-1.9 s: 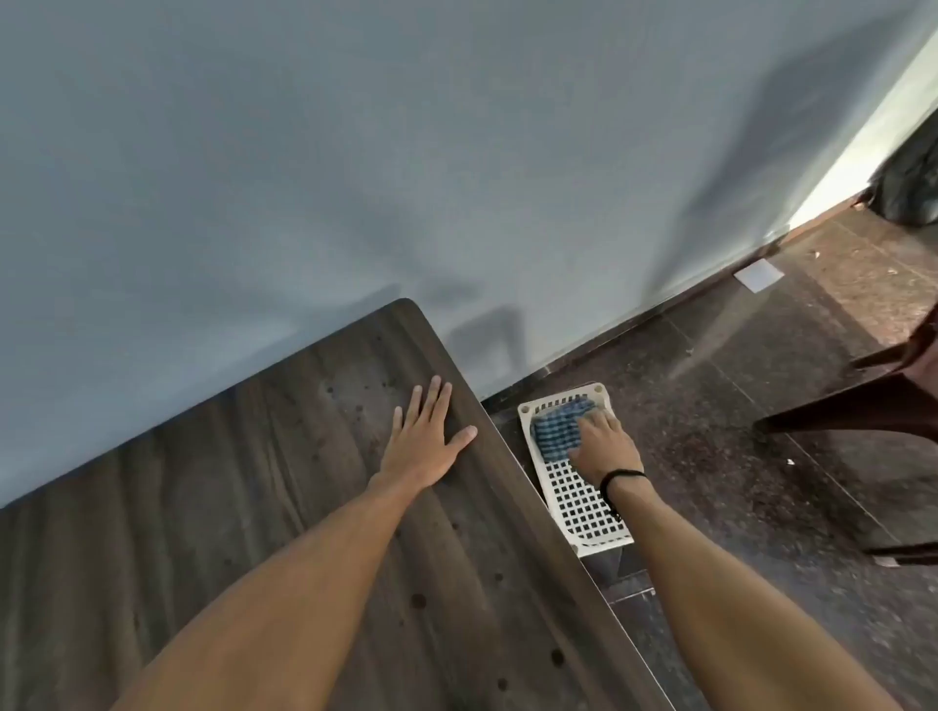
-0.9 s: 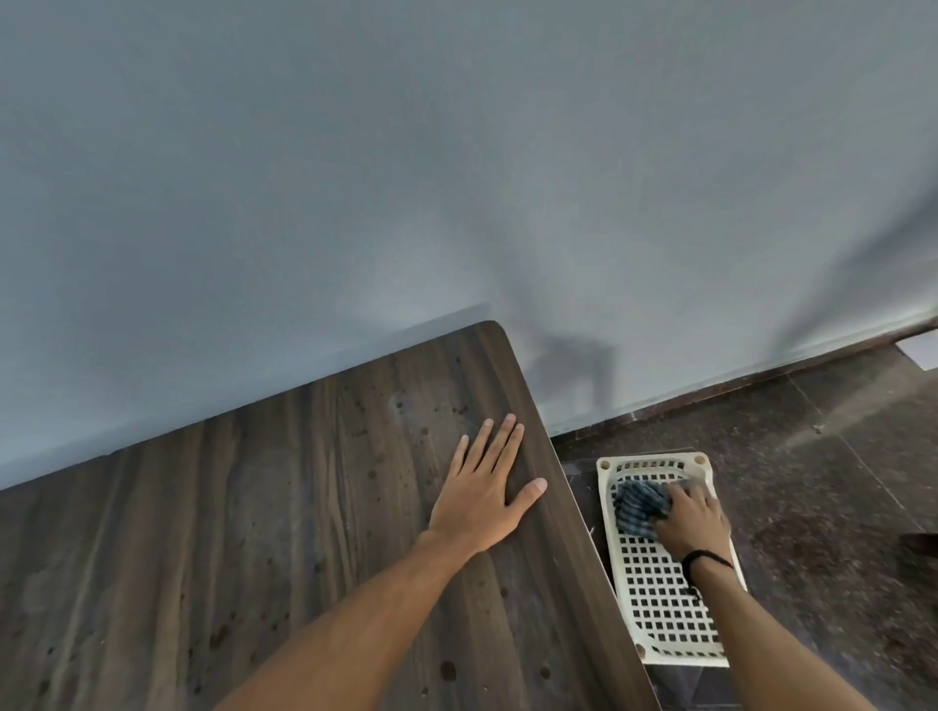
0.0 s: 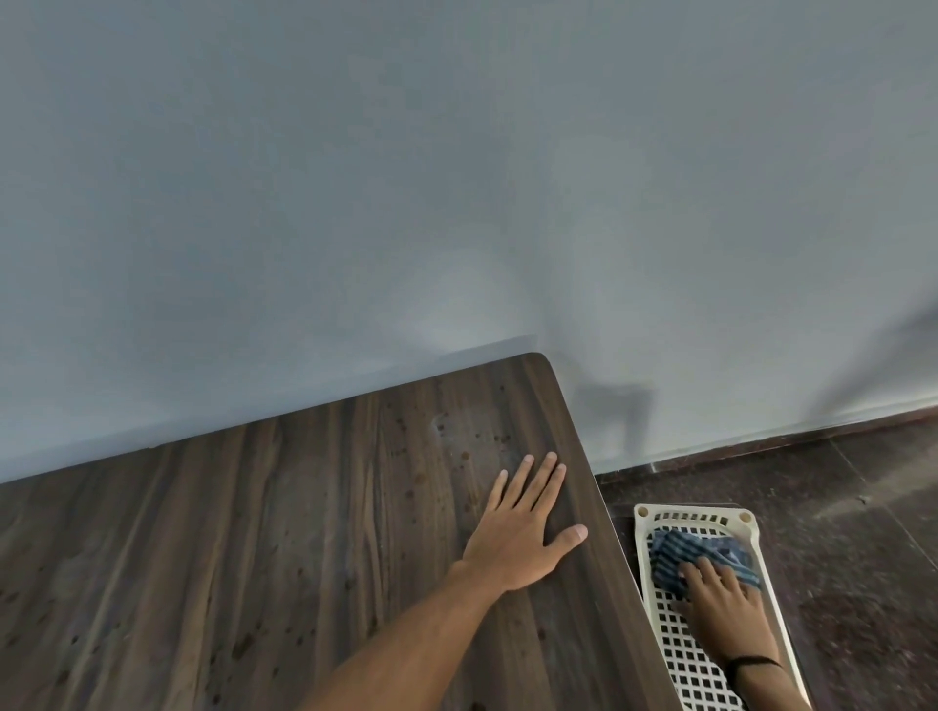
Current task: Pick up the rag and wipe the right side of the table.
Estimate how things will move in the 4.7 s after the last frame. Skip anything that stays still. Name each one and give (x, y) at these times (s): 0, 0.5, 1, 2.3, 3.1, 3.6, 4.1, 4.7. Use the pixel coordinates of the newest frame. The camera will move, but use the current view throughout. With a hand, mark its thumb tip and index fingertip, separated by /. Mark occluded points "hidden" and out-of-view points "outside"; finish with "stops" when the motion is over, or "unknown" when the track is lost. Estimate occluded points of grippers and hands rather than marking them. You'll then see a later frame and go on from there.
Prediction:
blue checked rag: (699, 559) (698, 535) (622, 466) (529, 432) (534, 432) (516, 419) (531, 392) (507, 389)
left hand: (581, 524)/(559, 459) (582, 529)/(556, 458) (544, 502)/(515, 435) (461, 463)/(438, 422) stops
right hand: (670, 598)/(674, 566) (716, 540)/(720, 535) (642, 461)/(640, 457) (498, 457)/(513, 416) (498, 450)/(515, 415) (491, 440)/(500, 409) (511, 409)/(523, 381) (487, 409)/(493, 379)

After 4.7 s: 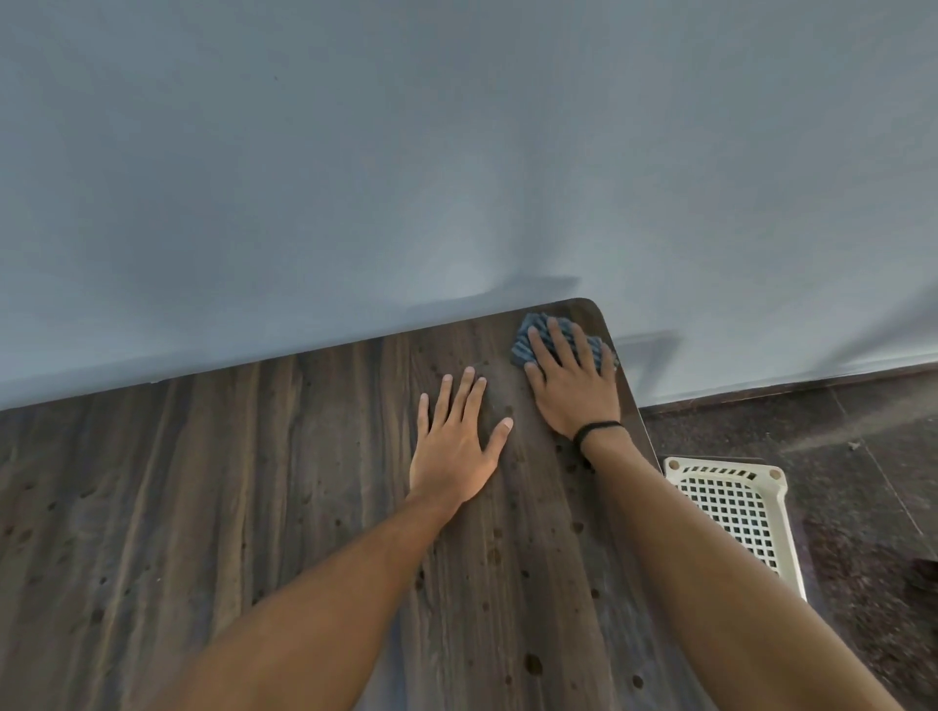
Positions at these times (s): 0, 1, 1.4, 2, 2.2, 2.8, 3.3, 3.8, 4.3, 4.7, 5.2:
blue checked rag: (555, 340) (562, 322) (549, 338) (554, 385) (578, 395) (576, 327) (600, 405) (597, 425) (617, 443) (578, 498) (622, 543)
left hand: (504, 418)/(476, 376) (502, 418)/(478, 379) (501, 417)/(477, 378) (502, 419)/(478, 379) (502, 418)/(478, 379) (497, 415)/(478, 379) (498, 416)/(478, 380) (498, 418)/(479, 380) (489, 513)/(477, 400) (481, 524)/(475, 405) (501, 630)/(502, 481)
right hand: (534, 362)/(539, 328) (533, 343)/(543, 310) (530, 361)/(535, 327) (537, 406)/(546, 369) (559, 419)/(574, 382) (557, 344)/(570, 315) (582, 428)/(599, 391) (579, 450)/(595, 410) (591, 467)/(609, 427) (557, 531)/(570, 481) (590, 579)/(614, 529)

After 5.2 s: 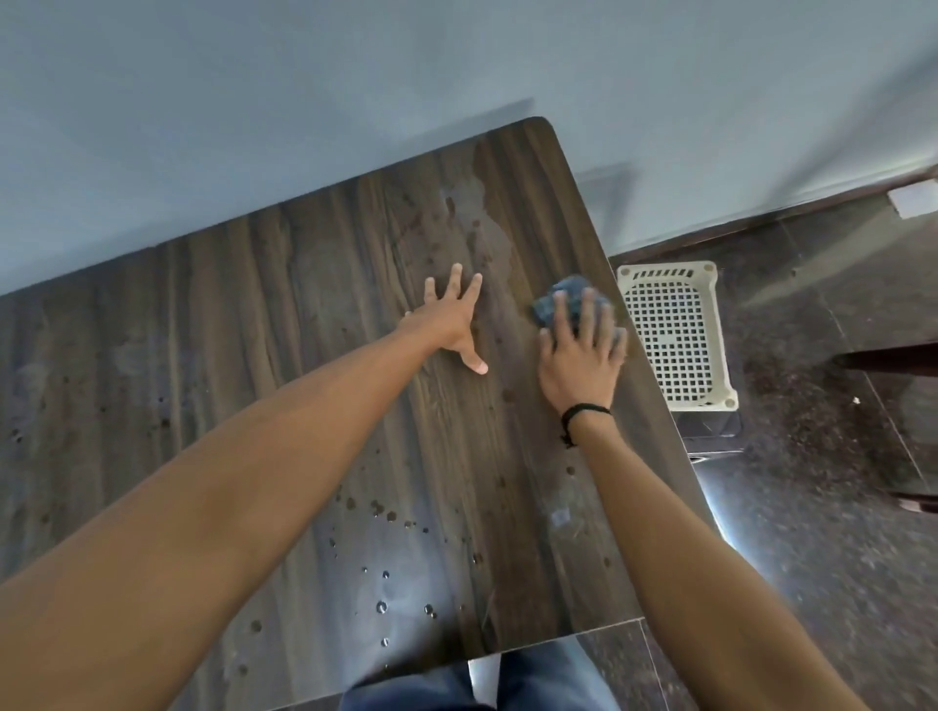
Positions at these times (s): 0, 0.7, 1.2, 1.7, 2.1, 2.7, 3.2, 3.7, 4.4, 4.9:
blue checked rag: (570, 303) (587, 345) (626, 348) (592, 368) (618, 389) (611, 417) (660, 454) (659, 531) (672, 541) (614, 509)
left hand: (482, 375)/(473, 276) (485, 381)/(473, 277) (484, 382)/(473, 278) (486, 381)/(473, 281) (486, 431)/(473, 323) (483, 435)/(473, 324) (499, 475)/(491, 362) (499, 494)/(493, 381) (494, 524)/(495, 405) (490, 524)/(494, 403)
right hand: (547, 333)/(564, 297) (581, 373)/(586, 337) (602, 373)/(626, 338) (573, 403)/(584, 367) (604, 418)/(614, 374) (589, 449)/(602, 406) (623, 470)/(653, 432) (634, 566)/(648, 517) (647, 576)/(659, 527) (584, 541)/(596, 496)

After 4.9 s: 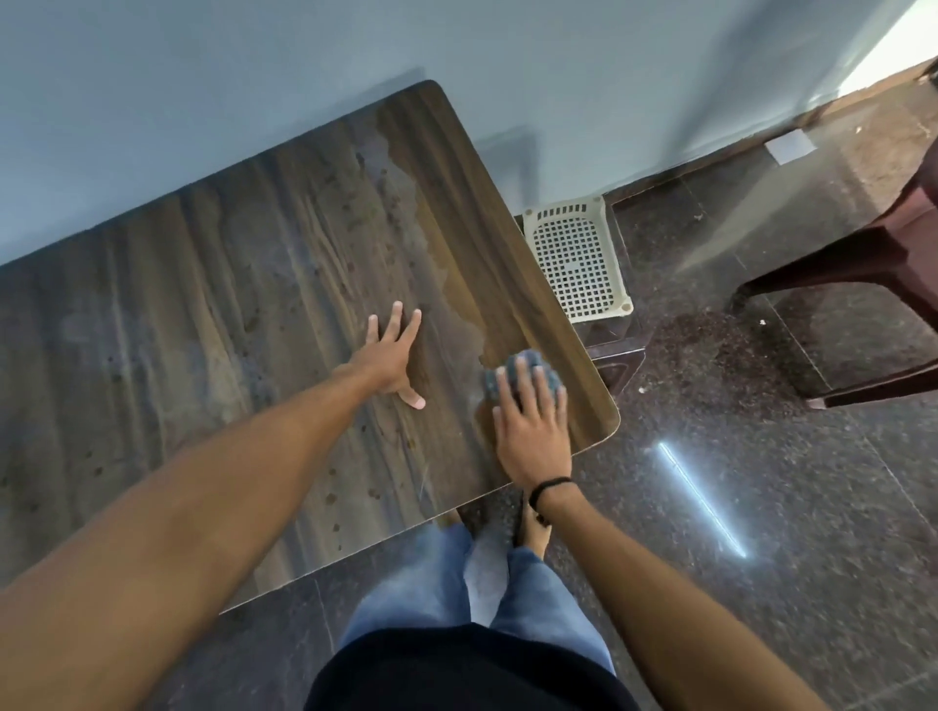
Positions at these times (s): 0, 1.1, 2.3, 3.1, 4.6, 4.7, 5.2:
blue checked rag: (520, 380) (504, 380) (487, 320) (463, 307) (452, 279) (465, 232) (451, 209)
left hand: (421, 413)/(416, 314) (376, 376)/(367, 280) (373, 378)/(366, 282) (372, 376)/(365, 277) (385, 329)/(350, 250) stops
right hand: (499, 410)/(505, 372) (485, 412)/(488, 375) (488, 347)/(474, 315) (462, 334)/(449, 307) (457, 298)/(431, 279) (457, 257)/(444, 228) (442, 233)/(431, 205)

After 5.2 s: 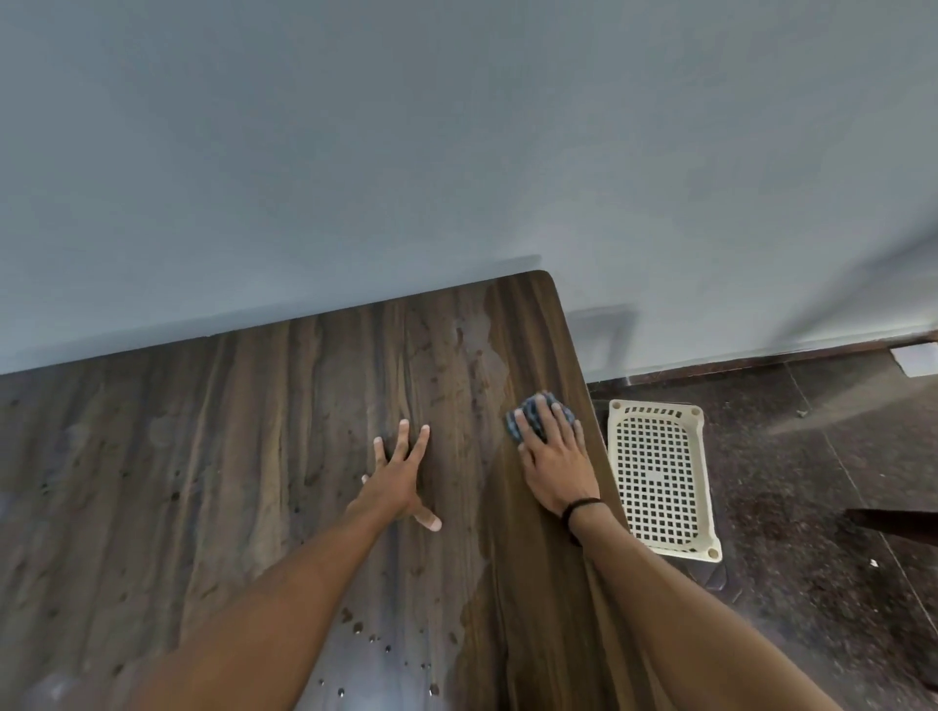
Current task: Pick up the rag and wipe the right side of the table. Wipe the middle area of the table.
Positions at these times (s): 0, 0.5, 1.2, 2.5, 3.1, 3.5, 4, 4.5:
blue checked rag: (538, 419) (488, 435) (511, 336) (458, 300) (462, 324) (451, 433) (487, 442) (453, 536)
left hand: (435, 534)/(424, 429) (418, 503)/(400, 407) (419, 500)/(401, 405) (417, 499)/(399, 402) (417, 500)/(399, 403) (421, 504)/(389, 411) (406, 558)/(386, 453) (385, 635)/(376, 509)
right hand: (522, 444)/(518, 409) (488, 467)/(472, 437) (501, 359)/(495, 332) (454, 321)/(445, 299) (454, 345)/(449, 321) (458, 466)/(438, 438) (486, 472)/(475, 438) (453, 576)/(440, 535)

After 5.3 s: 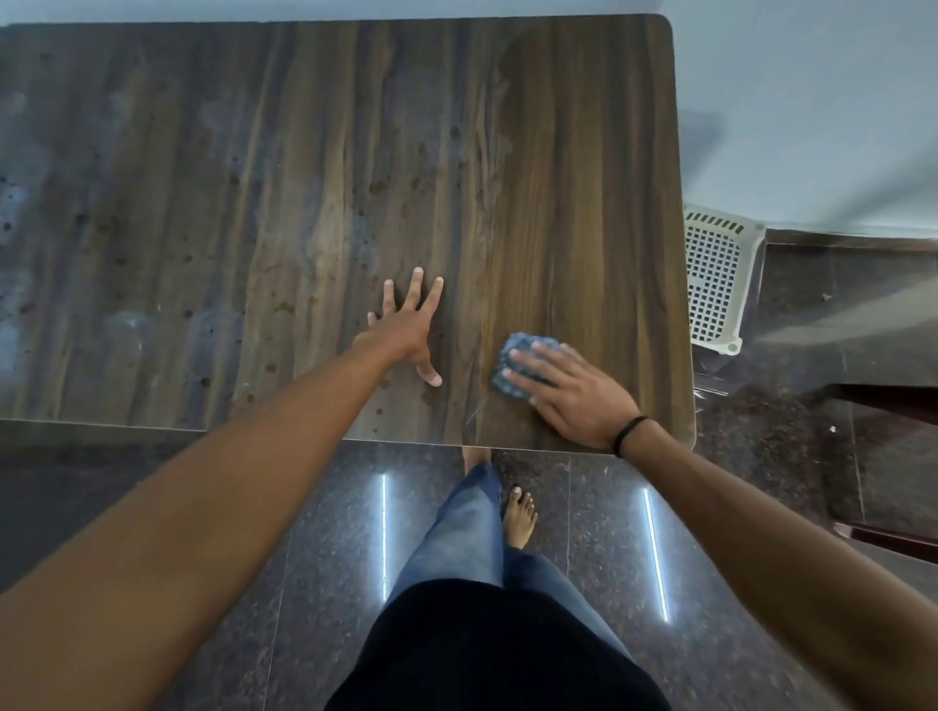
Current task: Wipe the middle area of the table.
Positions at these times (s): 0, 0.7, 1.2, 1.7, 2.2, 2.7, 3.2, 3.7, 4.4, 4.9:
blue checked rag: (528, 364) (581, 379) (586, 314) (478, 400) (530, 315) (455, 369) (467, 327) (488, 257) (435, 375) (448, 292)
left hand: (435, 390)/(435, 282) (432, 397)/(431, 289) (434, 395)/(432, 289) (417, 380)/(402, 283) (405, 373)/(393, 276) (387, 368)/(370, 273) stops
right hand: (536, 394)/(512, 366) (578, 415)/(569, 375) (571, 345)/(573, 305) (487, 435)/(462, 406) (512, 347)/(510, 309) (470, 394)/(441, 373) (478, 353)/(452, 327) (485, 289)/(472, 257) (451, 406)/(420, 384) (460, 318)/(436, 295)

